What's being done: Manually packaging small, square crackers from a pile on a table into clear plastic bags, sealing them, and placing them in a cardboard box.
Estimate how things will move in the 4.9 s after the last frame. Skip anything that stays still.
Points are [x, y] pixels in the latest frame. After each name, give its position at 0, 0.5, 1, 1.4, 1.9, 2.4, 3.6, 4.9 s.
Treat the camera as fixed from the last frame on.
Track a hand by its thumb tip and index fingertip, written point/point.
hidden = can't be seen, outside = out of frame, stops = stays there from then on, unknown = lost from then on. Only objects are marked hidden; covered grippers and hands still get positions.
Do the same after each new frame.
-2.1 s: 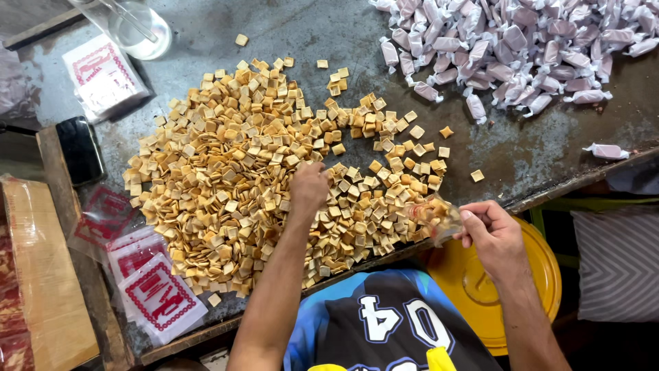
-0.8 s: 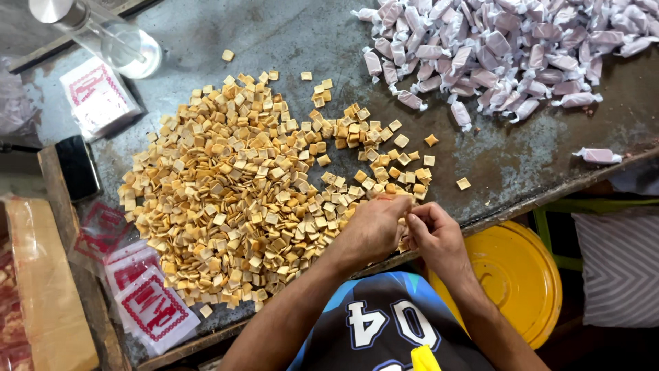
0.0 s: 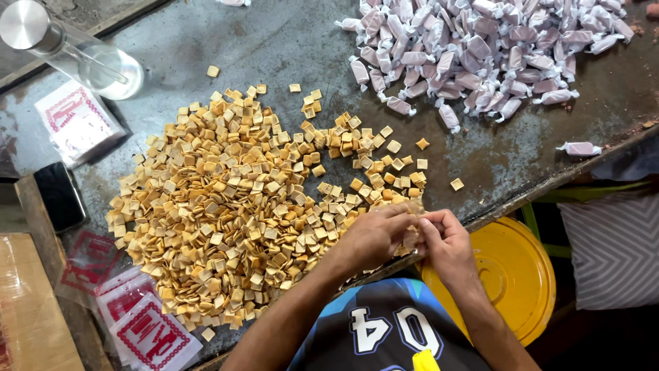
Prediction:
clear plastic bag with red print: [410, 227] [405, 220] [404, 225] [410, 228] [403, 225] [412, 222] [417, 239] [435, 260]
left hand: [411, 233]/[421, 222] [336, 168]/[338, 162] [351, 154]/[348, 145] [331, 148]/[333, 147] [356, 171]/[347, 168] [406, 225]/[406, 224] [419, 289]/[426, 287] [314, 130]/[313, 132]
right hand: [424, 220]/[418, 218] [433, 224]/[428, 222] [431, 230]/[426, 226] [436, 236]/[430, 232] [431, 228]/[425, 223] [410, 227]/[404, 225] [417, 218]/[378, 223] [450, 228]/[414, 222]

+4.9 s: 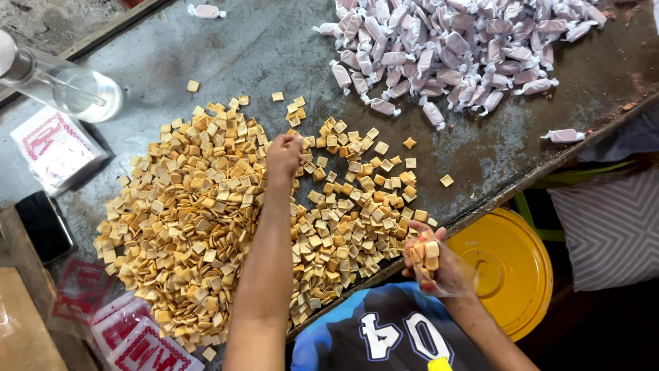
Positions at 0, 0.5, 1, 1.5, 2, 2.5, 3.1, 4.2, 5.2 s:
clear plastic bag with red print: [432, 261] [441, 262] [407, 239] [423, 251] [429, 266] [435, 260] [432, 262] [367, 203] [267, 223]
left hand: [301, 139]/[299, 142] [307, 154]/[300, 148] [387, 233]/[404, 222] [330, 134]/[330, 130] [311, 162]/[312, 154] [350, 160]/[348, 154] [340, 171]/[337, 166] [355, 211]/[365, 202] [269, 248]/[275, 231]
right hand: [444, 227]/[409, 224] [453, 230]/[418, 223] [417, 210]/[392, 209] [436, 221]/[405, 217] [450, 237]/[416, 234] [454, 231]/[424, 227] [452, 232]/[422, 230] [402, 203]/[390, 188] [319, 278]/[312, 247]

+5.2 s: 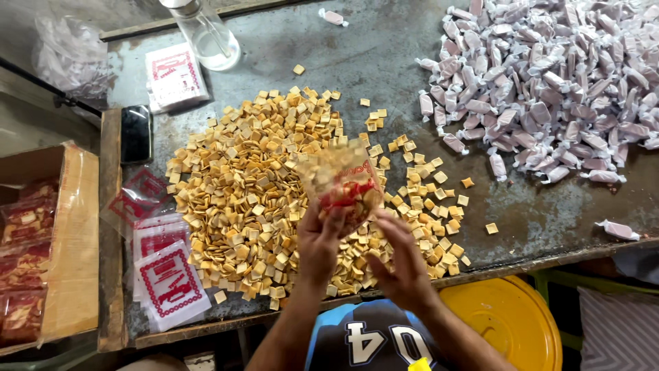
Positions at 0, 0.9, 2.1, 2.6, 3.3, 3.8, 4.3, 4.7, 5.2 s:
clear plastic bag with red print: [345, 188] [368, 227] [295, 261] [240, 256] [179, 274] outside [31, 259] [21, 266] [21, 266]
clear plastic bag with red print: [137, 197] [137, 197] [137, 197] [137, 197] [137, 197] [137, 197] [137, 197] [137, 197] [150, 191]
left hand: [339, 208]/[346, 198] [366, 228]/[363, 219] [279, 250]/[283, 266] [226, 250]/[232, 256] [190, 256]/[194, 253] outside [20, 250]/[37, 231] [51, 209]/[63, 208] [117, 198]/[126, 196]
right hand: [366, 254]/[377, 221] [373, 255]/[366, 233] [320, 255]/[319, 248] [267, 234]/[266, 237] [214, 245]/[218, 246] [253, 247]/[258, 254] [275, 258]/[277, 260] [218, 270]/[225, 270] [242, 274]/[246, 275]

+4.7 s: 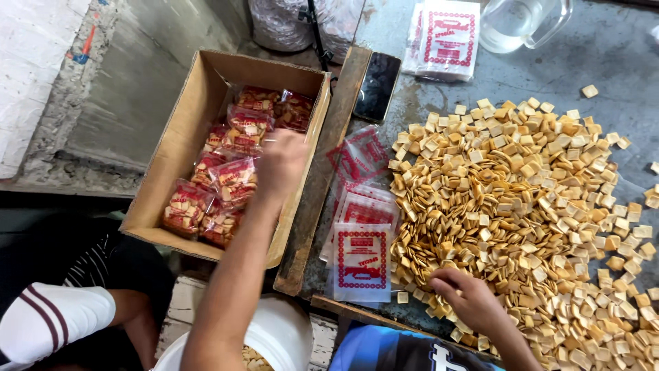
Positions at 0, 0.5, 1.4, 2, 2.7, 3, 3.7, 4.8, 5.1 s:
clear plastic bag with red print: [359, 155] [363, 153] [565, 321] [633, 341] [621, 341] [615, 355] [646, 358] outside outside
left hand: [296, 142]/[305, 145] [337, 150]/[340, 149] [572, 358]/[530, 294] outside [639, 368]/[625, 354] [628, 363]/outside outside [567, 253]/[570, 248] [566, 281]/[557, 275]
right hand: [432, 283]/[427, 280] [461, 303]/[453, 299] [607, 345]/[604, 348] outside outside [638, 370]/[621, 367] outside outside outside

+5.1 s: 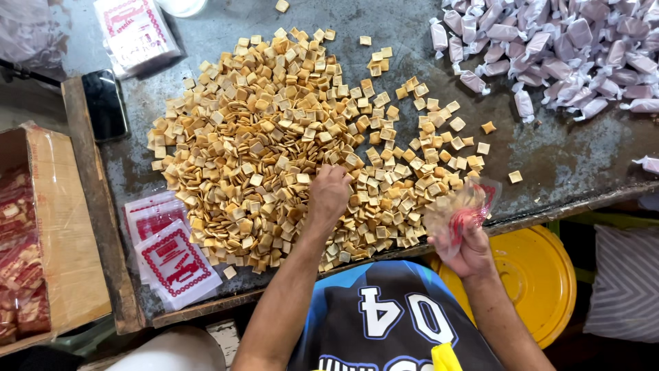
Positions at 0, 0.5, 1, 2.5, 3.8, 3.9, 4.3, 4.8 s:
clear plastic bag with red print: [461, 214] [465, 225] [477, 222] [458, 227] [473, 231] [469, 229] [475, 224] [496, 227]
left hand: [350, 178]/[346, 177] [326, 176]/[329, 173] [345, 194]/[345, 196] [348, 214]/[347, 206] [356, 218]/[349, 211] [353, 221]/[346, 216] [344, 211]/[346, 211] [353, 210]/[349, 205]
right hand: [470, 212]/[458, 211] [476, 224]/[467, 236] [485, 219]/[478, 233] [465, 226]/[457, 237] [481, 236]/[470, 234] [480, 235]/[470, 233] [483, 225]/[471, 225] [500, 223]/[490, 226]

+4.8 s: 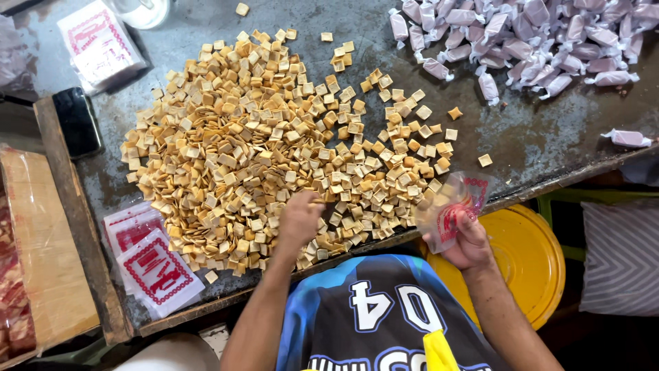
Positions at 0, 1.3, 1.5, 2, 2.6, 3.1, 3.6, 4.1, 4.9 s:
clear plastic bag with red print: [453, 211] [388, 219] [401, 212] [430, 222] [442, 222] [430, 228] [434, 229] [442, 226] [428, 235]
handful of square crackers: hidden hidden hidden hidden [290, 151] [296, 174] [310, 179] [290, 188] [307, 214]
left hand: [326, 207]/[322, 202] [380, 257]/[378, 235] [394, 231]/[392, 224] [305, 129]/[307, 125] [292, 149]/[290, 138] [294, 163]/[296, 162] [321, 184]/[319, 175] [295, 178]/[294, 168] [298, 202]/[306, 194]
right hand: [457, 208]/[447, 211] [387, 235]/[382, 225] [412, 224]/[394, 196] [449, 209]/[421, 202] [464, 217]/[437, 207] [450, 224]/[425, 206] [453, 229]/[428, 212] [461, 224]/[439, 209] [446, 233]/[423, 217]

